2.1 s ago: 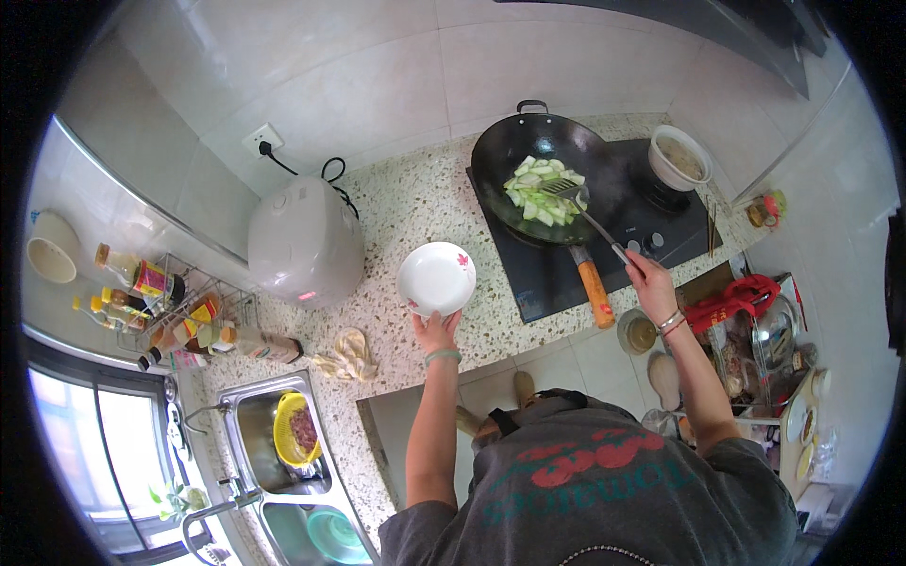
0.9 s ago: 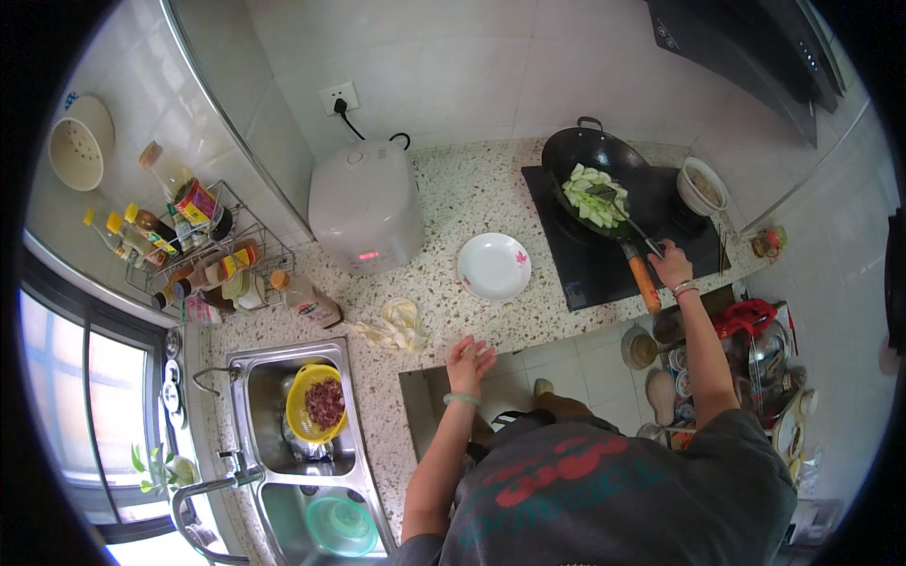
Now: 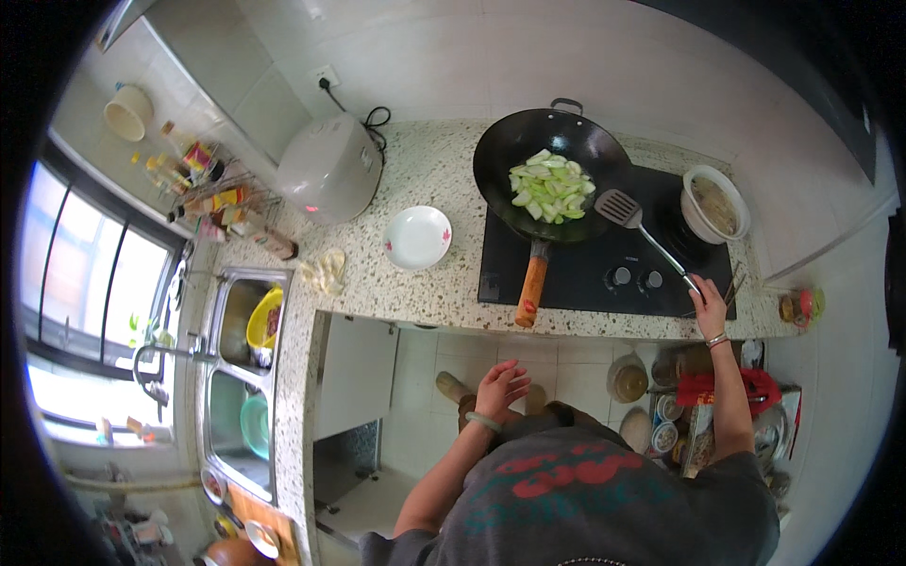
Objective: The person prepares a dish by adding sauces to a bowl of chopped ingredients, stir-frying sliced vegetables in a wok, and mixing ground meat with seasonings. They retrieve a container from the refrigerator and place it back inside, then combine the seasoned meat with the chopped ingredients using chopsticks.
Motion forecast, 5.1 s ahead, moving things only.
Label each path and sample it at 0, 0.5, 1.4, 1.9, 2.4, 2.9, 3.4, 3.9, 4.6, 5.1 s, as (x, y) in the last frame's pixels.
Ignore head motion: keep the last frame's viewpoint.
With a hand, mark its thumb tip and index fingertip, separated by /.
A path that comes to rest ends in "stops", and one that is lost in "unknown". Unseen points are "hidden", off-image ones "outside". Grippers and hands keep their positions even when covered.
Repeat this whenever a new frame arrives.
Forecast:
slotted metal spatula: (650, 239) (648, 222) (544, 269) hidden hidden hidden hidden hidden hidden hidden
clear sauce bottle with green label: (265, 236) (265, 236) (265, 236) (264, 241) (198, 361) (223, 454) (242, 511) (258, 535) (260, 534) (270, 536)
orange bottle cap: (232, 216) (232, 216) (232, 216) (239, 227) (166, 346) (163, 442) (195, 499) (226, 517) (253, 516) hidden
left hand: (511, 369)/(513, 362) (506, 385)/(507, 378) (323, 363)/(324, 354) (267, 339)/(271, 331) (198, 356)/(173, 350) (230, 460)/(214, 440) (250, 519)/(235, 497) (265, 541)/(253, 518) (264, 540)/(260, 522) (271, 538)/(271, 525)
right hand: (692, 287)/(693, 273) (674, 271)/(678, 254) (285, 254)/(291, 244) (259, 249)/(260, 223) (204, 370)/(192, 349) (168, 430)/(164, 433) (193, 484)/(187, 502) (215, 513)/(210, 522) (218, 520)/(214, 519) (282, 457)/(279, 456)

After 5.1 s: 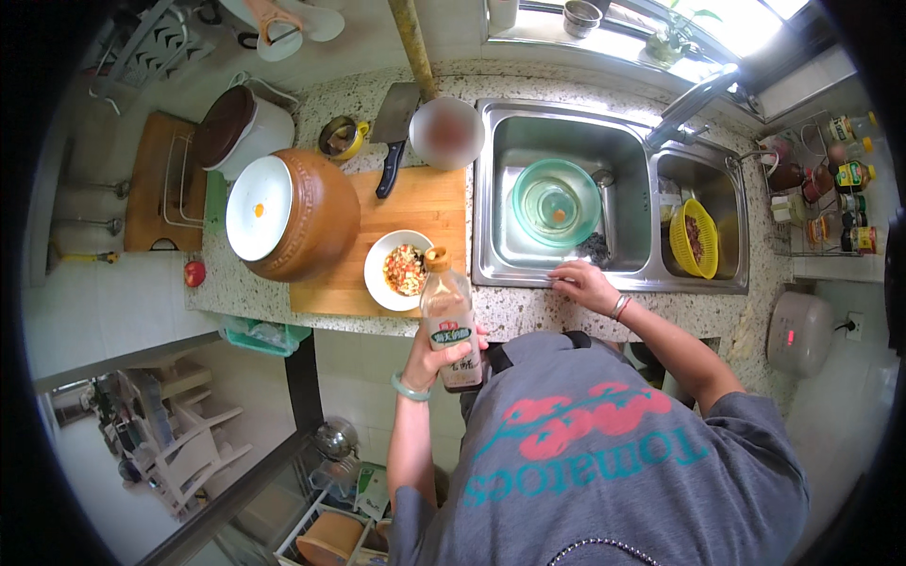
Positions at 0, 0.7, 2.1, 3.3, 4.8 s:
clear sauce bottle with green label: (450, 323) (434, 363) (440, 342) (623, 295) (818, 136)
orange bottle cap: hidden hidden (489, 244) (666, 270) (830, 124)
left hand: (465, 347)/(471, 317) (449, 372)/(450, 356) (462, 356)/(442, 326) (609, 327)/(602, 275) (711, 239)/(709, 236)
right hand: (559, 282)/(555, 271) (560, 238)/(561, 223) (494, 250)/(479, 237) (687, 251)/(649, 244) (815, 126)/(828, 128)

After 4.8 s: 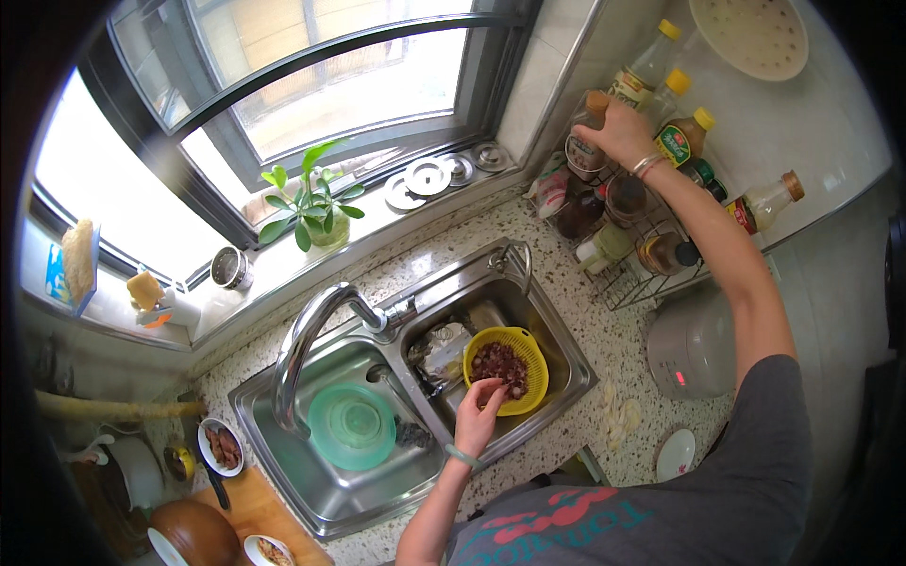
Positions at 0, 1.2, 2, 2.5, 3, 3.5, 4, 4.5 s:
clear sauce bottle with green label: (587, 139) (591, 151) (576, 169) stops
orange bottle cap: (597, 102) (590, 121) (576, 137) stops
yellow plastic colander: (505, 371) (509, 366) (458, 402) (474, 413) (463, 411) (446, 420) (430, 467) (422, 477)
translucent green plastic basin: (353, 426) (353, 426) (353, 426) (366, 403) (370, 436) (417, 450) (384, 428) (367, 428)
chopped raw meat: (500, 369) (503, 368) (459, 403) (472, 416) (470, 406) (414, 455) hidden hidden
left hand: (501, 391)/(501, 382) (494, 390)/(469, 380) (396, 450)/(385, 433) (354, 444)/(348, 433) (361, 479)/(325, 454) (405, 496)/(381, 460) (393, 503)/(374, 469) (377, 518)/(371, 486)
right hand: (577, 125)/(601, 105) (592, 136)/(599, 116) (494, 425)/(487, 418) (498, 458)/(489, 445) (493, 457)/(487, 439) (487, 461)/(503, 436) (488, 492)/(485, 490) (491, 502)/(484, 475)

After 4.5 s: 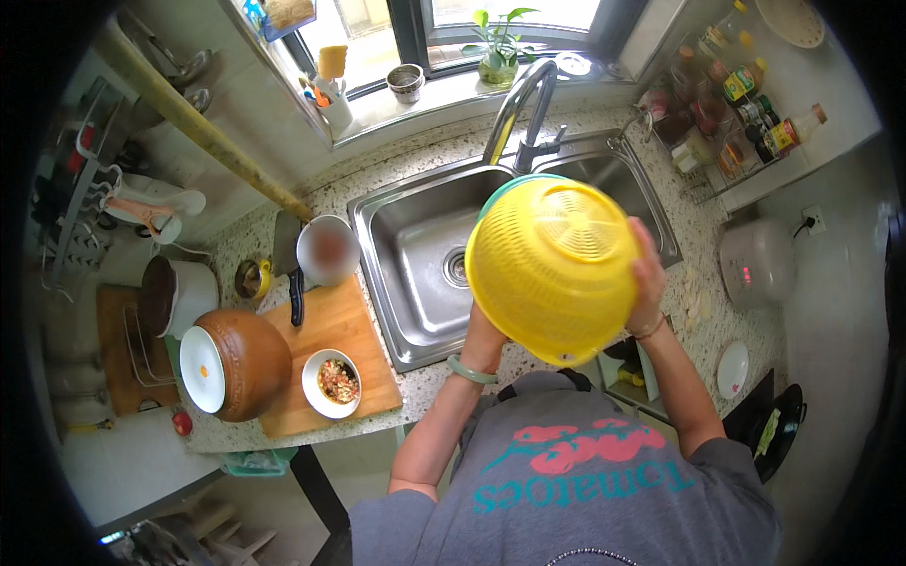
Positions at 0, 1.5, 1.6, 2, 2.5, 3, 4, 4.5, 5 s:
yellow plastic colander: (553, 270) (627, 205) (625, 214) (528, 270) (511, 258) (569, 245) (617, 210) (558, 238) (536, 235)
translucent green plastic basin: (521, 205) (535, 266) (535, 266) (530, 283) (524, 304) (514, 281) (492, 273) (473, 282) (413, 307)
chopped raw meat: hidden (538, 265) (538, 265) (530, 271) (520, 279) (510, 286) (494, 270) (473, 281) (416, 297)
left hand: (517, 287)/(510, 263) (509, 307)/(490, 273) (509, 307)/(490, 273) (495, 299)/(486, 279) (496, 296)/(491, 281) (496, 320)/(474, 278) (462, 323)/(457, 307) (454, 325)/(449, 310) (418, 366)/(400, 346)
right hand: (634, 261)/(634, 227) (649, 251)/(661, 226) (651, 254)/(667, 227) (584, 253)/(595, 229) (587, 259)/(581, 221) (614, 234)/(597, 229) (684, 239)/(674, 222) (581, 310)/(575, 302) (601, 232)/(581, 230)

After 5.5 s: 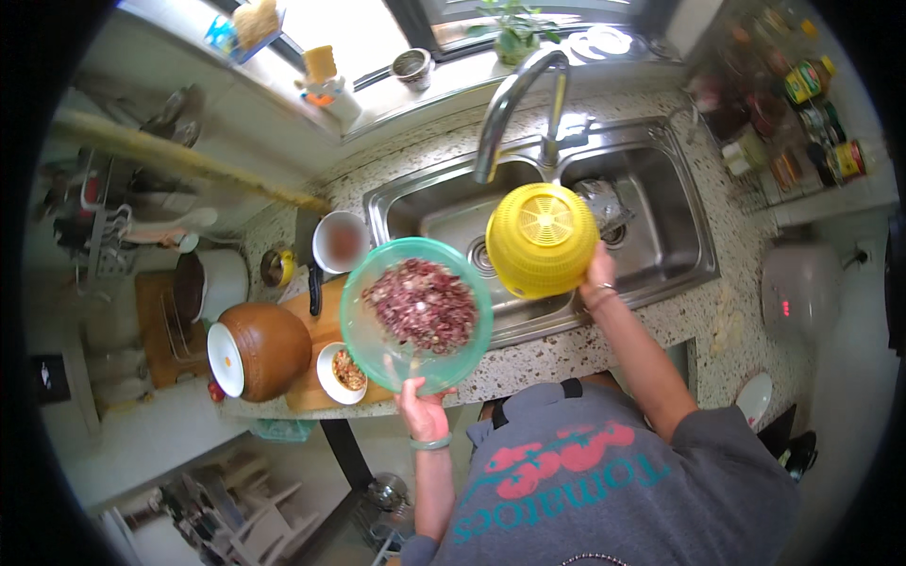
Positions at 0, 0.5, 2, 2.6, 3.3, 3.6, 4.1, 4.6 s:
yellow plastic colander: (542, 241) (635, 237) (627, 251) stops
translucent green plastic basin: (416, 316) (489, 311) (379, 418) (328, 441) (348, 389) (352, 376) (357, 404) (348, 408)
chopped raw meat: (422, 304) (496, 298) (382, 409) (334, 432) (352, 381) (357, 369) (363, 397) (352, 400)
small white bowl of chopped garlic and chili: (343, 372) (343, 372) (343, 372) (350, 362) (432, 334) (484, 354) (377, 329) (327, 324)
left hand: (417, 377)/(390, 349) (471, 371)/(444, 327) (407, 448)/(397, 423) (359, 474)/(343, 446) (368, 424)/(357, 399) (367, 402)/(367, 388) (376, 434)/(370, 413) (373, 440)/(364, 421)
right hand: (601, 236)/(582, 234) (621, 256)/(623, 251) (409, 403)/(398, 402) (383, 357)/(397, 356) (496, 327)/(489, 331) (537, 353)/(529, 355) (437, 306)/(434, 315) (381, 304)/(380, 312)

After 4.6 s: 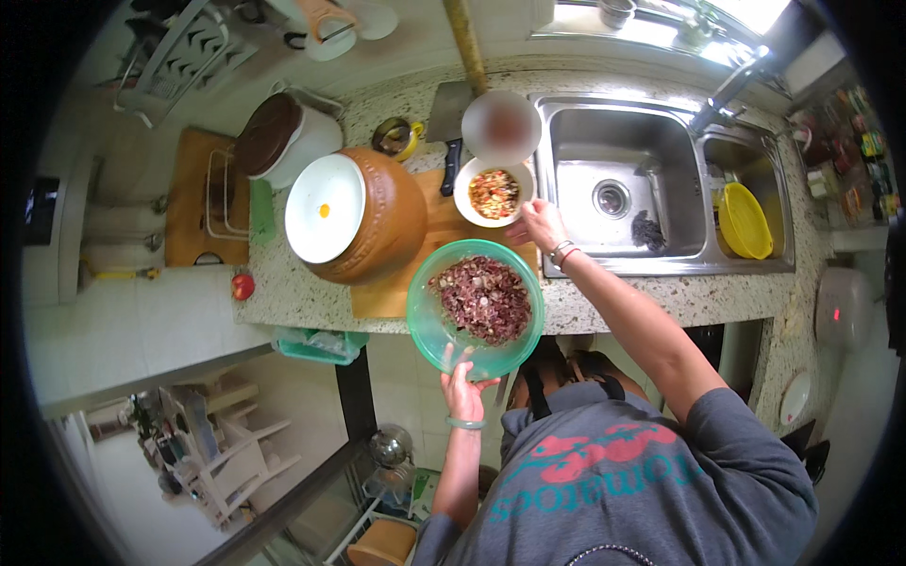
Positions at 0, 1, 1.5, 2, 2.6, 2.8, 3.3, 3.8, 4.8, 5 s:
translucent green plastic basin: (474, 308) (792, 322) (801, 288) (813, 286) (813, 286) (813, 286) (813, 286) hidden hidden hidden
chopped raw meat: (481, 299) (791, 328) (799, 294) (811, 293) (811, 293) (811, 293) (811, 293) hidden hidden hidden
small white bowl of chopped garlic and chili: (494, 190) (460, 188) (460, 188) (460, 188) (460, 188) (460, 188) (460, 188) hidden hidden hidden
left hand: (467, 364)/(451, 342) (695, 327)/(681, 306) (758, 271)/(746, 261) (755, 263)/(736, 256) (734, 424)/(724, 390) (647, 430)/(650, 427) (419, 483)/(427, 469) (313, 487)/(322, 476) (207, 437)/(211, 431) (187, 419)/(188, 404)
right hand: (522, 202)/(515, 212) (763, 339)/(740, 338) (780, 332)/(762, 330) (791, 331)/(765, 328) (770, 275)/(763, 279) (671, 344)/(666, 341) (374, 475)/(391, 475) (309, 375)/(311, 360) (169, 458)/(176, 464) (181, 425)/(184, 422)

